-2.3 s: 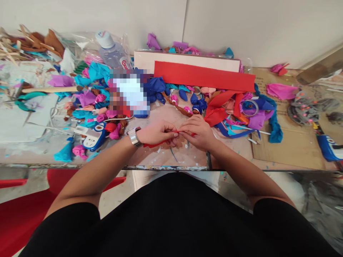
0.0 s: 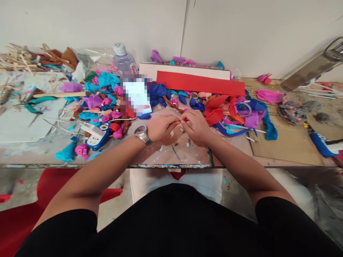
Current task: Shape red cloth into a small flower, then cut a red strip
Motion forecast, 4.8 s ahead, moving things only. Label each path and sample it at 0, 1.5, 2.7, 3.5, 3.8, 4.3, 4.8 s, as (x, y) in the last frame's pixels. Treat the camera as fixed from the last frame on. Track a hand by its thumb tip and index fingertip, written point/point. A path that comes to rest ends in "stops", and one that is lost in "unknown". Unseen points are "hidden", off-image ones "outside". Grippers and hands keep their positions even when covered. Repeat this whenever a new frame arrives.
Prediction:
small red cloth piece: (181, 121) (182, 122) (170, 132) (172, 130) (169, 130) (179, 123) (180, 124)
left hand: (180, 123)/(179, 123) (180, 125)/(177, 130) stops

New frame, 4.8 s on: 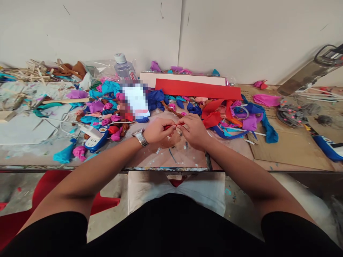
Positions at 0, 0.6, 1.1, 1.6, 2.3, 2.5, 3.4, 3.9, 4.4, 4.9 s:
small red cloth piece: (176, 126) (178, 125) (178, 124) (176, 125) (176, 126) (175, 129) (174, 129) (169, 132) stops

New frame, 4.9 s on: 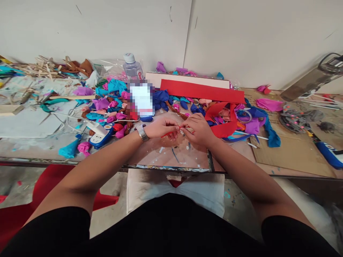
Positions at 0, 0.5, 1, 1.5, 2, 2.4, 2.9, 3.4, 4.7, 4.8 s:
small red cloth piece: (174, 131) (179, 128) (181, 126) (181, 127) (182, 128) (183, 126) (182, 124) (180, 123) (180, 127) (179, 127)
left hand: (183, 129)/(178, 135) (179, 130)/(176, 134) (180, 129)/(178, 132) (180, 129)/(178, 133) (180, 130)/(177, 134) (181, 129)/(178, 134) (178, 128)/(179, 129) (170, 125)/(176, 127) (179, 131)/(177, 135) (179, 131)/(177, 135)
right hand: (181, 128)/(182, 129) (180, 129)/(182, 130) (182, 127)/(181, 127) (183, 128)/(183, 129) (182, 129)/(183, 130) (183, 127)/(183, 128) (185, 124)/(185, 126) (187, 122)/(187, 124) (180, 129)/(179, 127) (180, 127)/(179, 127)

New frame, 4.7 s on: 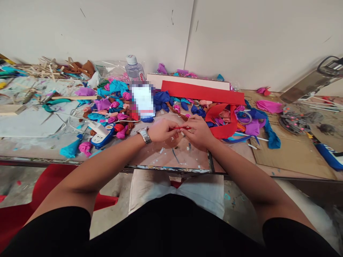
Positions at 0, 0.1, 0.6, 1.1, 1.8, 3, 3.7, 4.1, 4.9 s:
small red cloth piece: (181, 128) (180, 128) (178, 129) (174, 133) (176, 131) (180, 126) stops
left hand: (180, 131)/(177, 136) (180, 131)/(178, 136) (179, 131)/(177, 136) (181, 132)/(178, 136) (183, 127)/(178, 134) (182, 127)/(180, 130) (181, 125)/(181, 125) stops

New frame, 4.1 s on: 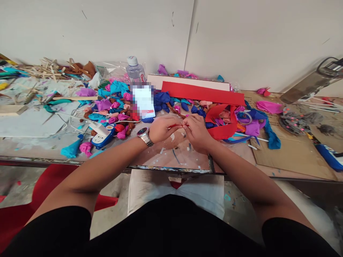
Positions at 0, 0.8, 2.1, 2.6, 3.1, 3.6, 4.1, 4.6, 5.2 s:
left hand: (182, 128)/(182, 127) (181, 127)/(180, 127) (183, 127)/(181, 130) (184, 130)/(181, 134) (183, 126)/(180, 131) (184, 129)/(180, 131) (182, 130)/(179, 132) (182, 127)/(180, 131) (181, 128)/(181, 128)

